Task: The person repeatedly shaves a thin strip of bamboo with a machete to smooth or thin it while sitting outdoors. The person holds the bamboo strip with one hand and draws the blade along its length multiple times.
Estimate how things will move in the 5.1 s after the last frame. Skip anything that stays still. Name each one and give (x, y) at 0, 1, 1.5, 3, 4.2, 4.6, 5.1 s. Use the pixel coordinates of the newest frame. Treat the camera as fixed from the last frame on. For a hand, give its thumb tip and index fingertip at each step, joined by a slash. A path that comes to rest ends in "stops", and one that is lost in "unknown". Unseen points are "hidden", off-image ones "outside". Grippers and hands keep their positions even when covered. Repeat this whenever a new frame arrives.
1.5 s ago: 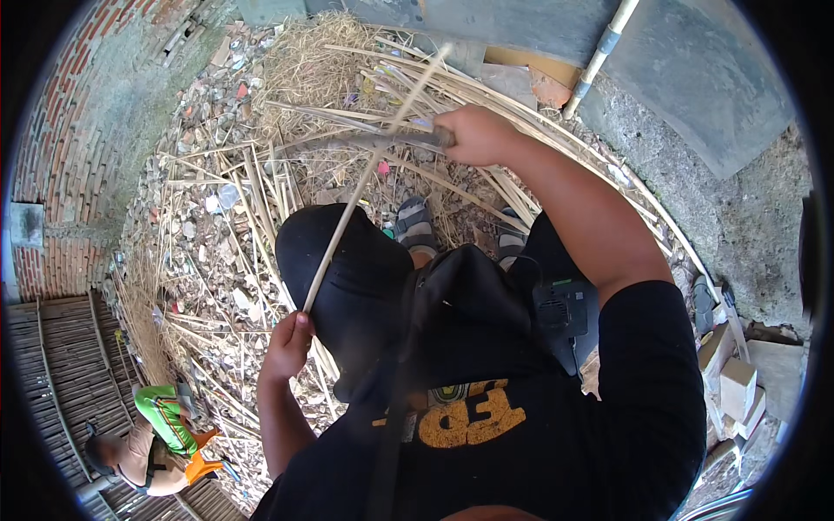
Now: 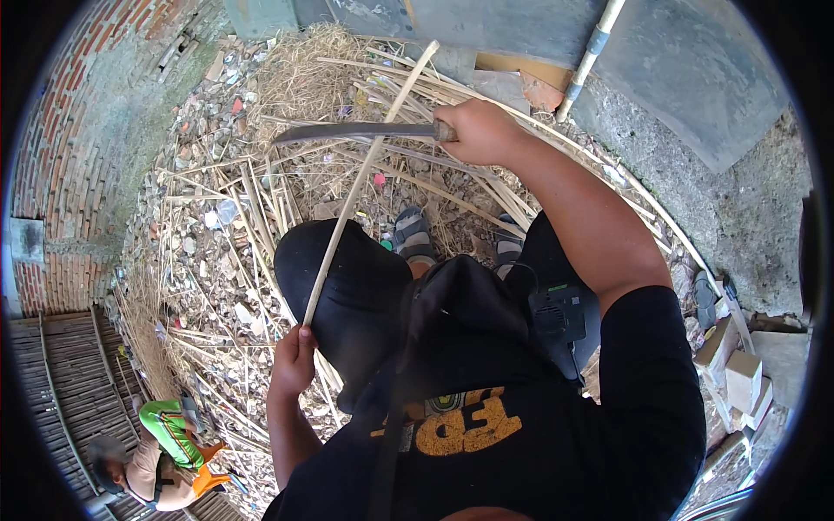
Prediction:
machete with wooden handle: (367, 129) (369, 162) (369, 139) (366, 96) (368, 154) (360, 146) (367, 134)
right hand: (452, 145)/(447, 132) (450, 159)/(443, 142) (451, 146)/(450, 131) (428, 136)/(440, 120) (439, 165)/(448, 147) (437, 162)/(441, 144) (434, 159)/(438, 147)

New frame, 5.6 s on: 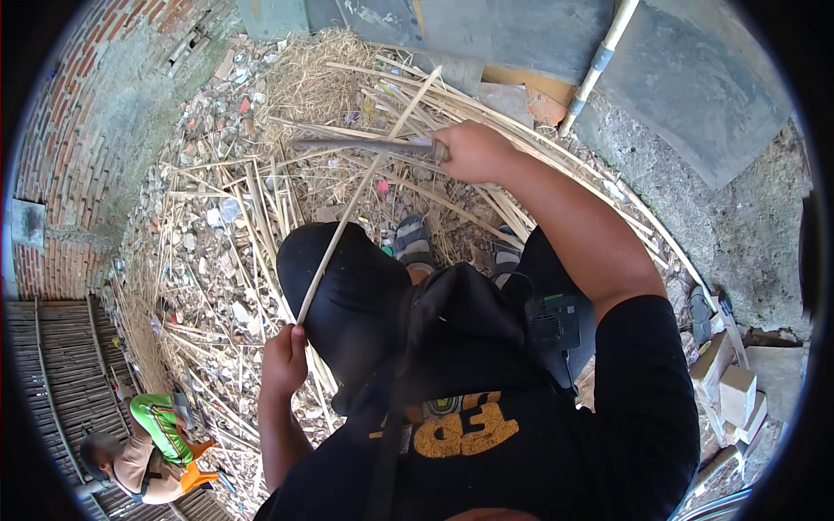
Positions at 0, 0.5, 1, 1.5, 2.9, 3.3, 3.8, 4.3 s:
machete with wooden handle: (371, 143) (375, 167) (393, 113) (394, 107) (391, 100) (389, 91) (380, 122) (374, 153)
left hand: (297, 323)/(301, 340) (306, 322)/(302, 340) (306, 321)/(304, 340) (302, 322)/(305, 343) (307, 332)/(298, 332) (295, 332)/(290, 330) (299, 337)/(307, 345) (314, 332)/(318, 346)
right hand: (449, 165)/(445, 151) (453, 178)/(450, 165) (455, 155)/(452, 144) (455, 145)/(459, 133) (456, 133)/(463, 119) (455, 132)/(463, 116) (456, 147)/(459, 130) (452, 165)/(451, 148)

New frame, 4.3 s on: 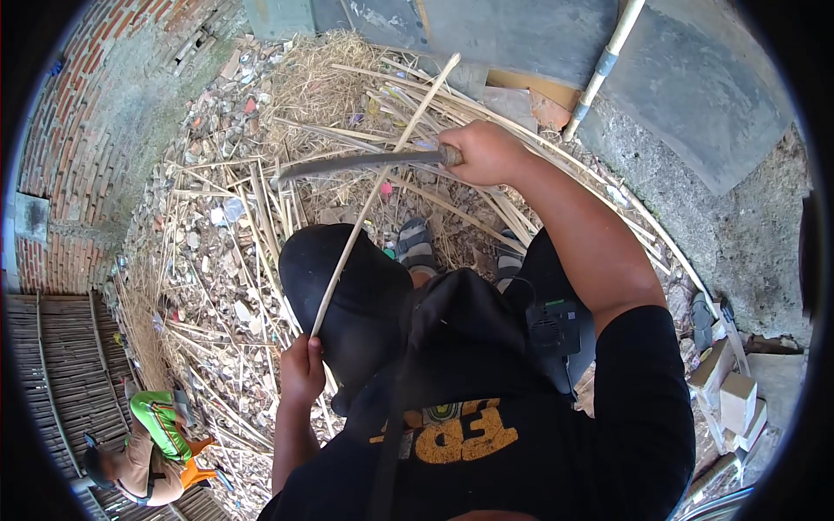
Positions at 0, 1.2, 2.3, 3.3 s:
machete with wooden handle: (373, 159) (399, 103) (390, 134) (377, 167)
right hand: (450, 170)/(449, 153) (467, 145)/(462, 135) (467, 158)/(461, 146) (460, 169)/(457, 156)

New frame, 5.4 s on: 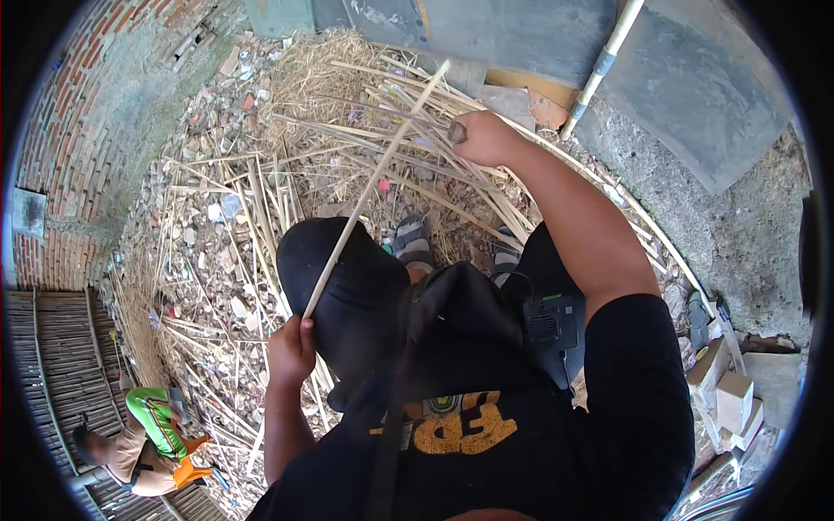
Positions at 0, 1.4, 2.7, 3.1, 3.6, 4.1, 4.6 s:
thin bamboo strip: (335, 254) (333, 254) (321, 266) (323, 264) (332, 259) stops
machete with wooden handle: (395, 112) (367, 167) (366, 153) (359, 166) (387, 135) (373, 159) (365, 183)
right hand: (462, 153)/(454, 146) (453, 176)/(448, 162) (450, 158)/(446, 140) (440, 176)/(440, 154) (455, 160)/(453, 153) (447, 178)/(442, 163) (445, 189)/(442, 177)

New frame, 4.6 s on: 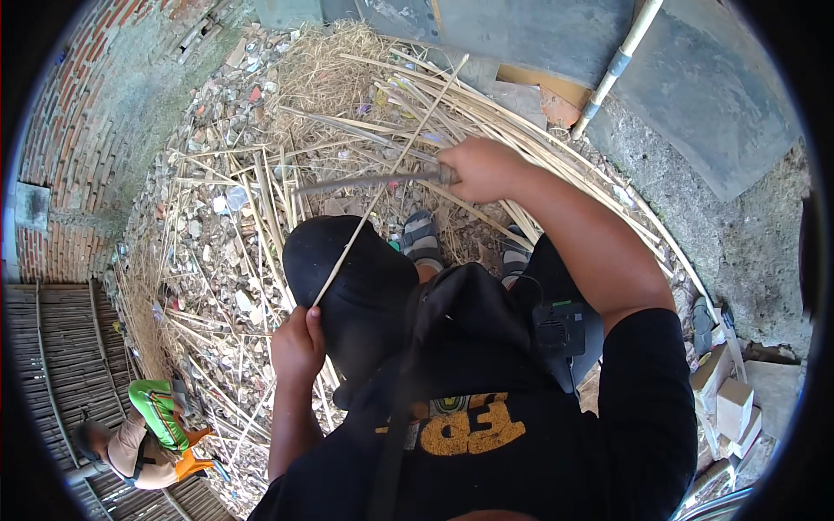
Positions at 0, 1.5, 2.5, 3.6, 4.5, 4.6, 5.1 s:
thin bamboo strip: (340, 259) (340, 262) (347, 256) (339, 281) (341, 274) (340, 271) (341, 264)
machete with wooden handle: (377, 178) (378, 168) (416, 102) (424, 126) (413, 149) (444, 102) (439, 104)
left hand: (315, 307)/(309, 326) (316, 309)/(304, 326) (317, 303)/(309, 318) (337, 297)/(325, 306) (334, 299)/(323, 308) stops
right hand: (459, 187)/(456, 174) (459, 177)/(456, 165) (482, 142)/(479, 132) (471, 152)/(481, 145) (472, 152)/(480, 145) (478, 134)/(490, 130) (482, 140)/(478, 122)

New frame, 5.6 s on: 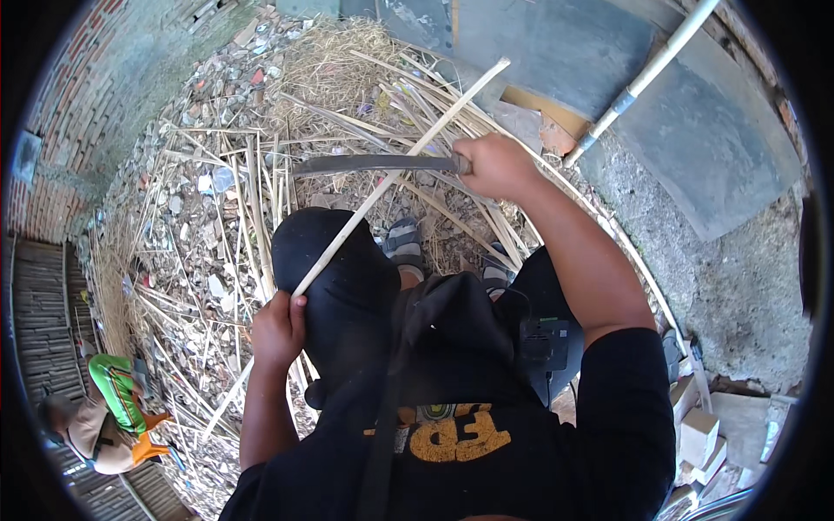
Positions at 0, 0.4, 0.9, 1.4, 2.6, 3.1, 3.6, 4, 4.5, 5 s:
machete with wooden handle: (384, 162) (381, 170) (400, 149) (390, 150) (361, 184) (371, 185) (374, 171) (399, 140) (422, 118) (409, 137)
right hand: (469, 167)/(467, 157) (467, 171)/(467, 161) (461, 178)/(460, 165) (467, 182)/(463, 171) (447, 202)/(444, 188) (457, 192)/(451, 176) (459, 184)/(457, 173) (473, 167)/(473, 160) (484, 159)/(487, 143) (479, 172)/(482, 159)

